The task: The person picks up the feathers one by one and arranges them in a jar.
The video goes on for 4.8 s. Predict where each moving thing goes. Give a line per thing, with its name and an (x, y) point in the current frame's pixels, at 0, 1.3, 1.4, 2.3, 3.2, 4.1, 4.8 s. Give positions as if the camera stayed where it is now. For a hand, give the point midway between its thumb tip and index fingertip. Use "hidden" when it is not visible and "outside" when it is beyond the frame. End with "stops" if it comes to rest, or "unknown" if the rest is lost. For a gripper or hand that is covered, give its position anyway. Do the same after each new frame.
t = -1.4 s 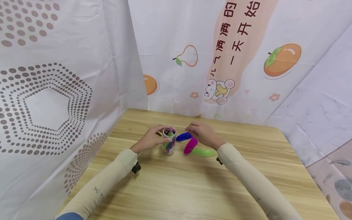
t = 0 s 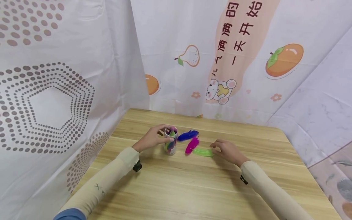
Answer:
light green feather: (203, 152) (203, 152) (203, 151) (203, 152) (204, 145) (204, 136) (202, 132)
right hand: (211, 151) (211, 155) (211, 155) (213, 154) (214, 143) (213, 136) (213, 132)

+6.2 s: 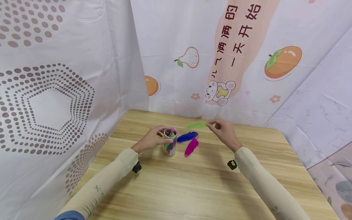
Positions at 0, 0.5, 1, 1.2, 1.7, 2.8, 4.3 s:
light green feather: (196, 126) (192, 124) (186, 123) (185, 123) (180, 125) (170, 135) (171, 134)
right hand: (207, 125) (203, 123) (196, 122) (194, 122) (189, 122) (170, 131) (187, 137)

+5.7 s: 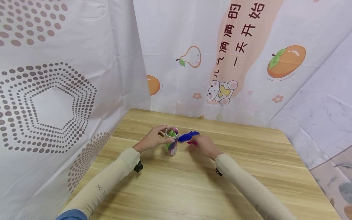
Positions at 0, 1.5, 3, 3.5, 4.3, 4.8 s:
magenta feather: (193, 142) (198, 131) (191, 121) (186, 119) (175, 123) (172, 128)
right hand: (190, 146) (199, 129) (193, 119) (190, 115) (178, 118) (173, 125)

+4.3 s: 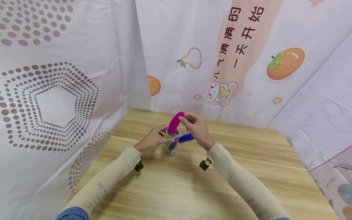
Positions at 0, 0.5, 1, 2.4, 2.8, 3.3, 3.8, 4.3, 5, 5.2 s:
magenta feather: (175, 123) (172, 128) (171, 132) (171, 136) stops
dark blue feather: (187, 137) (187, 137) (187, 137) (187, 137) (187, 137) (187, 137) (189, 136) (188, 136) (192, 135) (194, 135)
right hand: (178, 119) (173, 125) (169, 132) (175, 127) (186, 127) (194, 131) (194, 134) (196, 138) (200, 136) (202, 136)

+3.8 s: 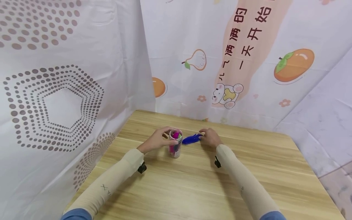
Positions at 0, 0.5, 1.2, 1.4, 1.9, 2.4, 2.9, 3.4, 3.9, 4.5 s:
dark blue feather: (192, 139) (192, 139) (195, 138) (197, 138) (201, 136) (203, 136) (205, 135) (205, 134) (206, 132) (204, 129)
right hand: (198, 136) (200, 140) (205, 139) (206, 139) (209, 137) (212, 137) (215, 136) (216, 134) (217, 132) (216, 129)

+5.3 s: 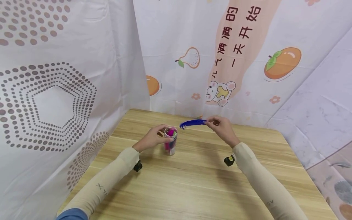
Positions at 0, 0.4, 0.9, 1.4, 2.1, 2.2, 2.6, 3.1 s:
dark blue feather: (193, 122) (188, 122) (182, 122) (180, 124) (171, 131) (171, 132) (169, 134) (171, 145)
right hand: (205, 123) (200, 122) (194, 121) (187, 122) (173, 128) (171, 130) (167, 132) (166, 134)

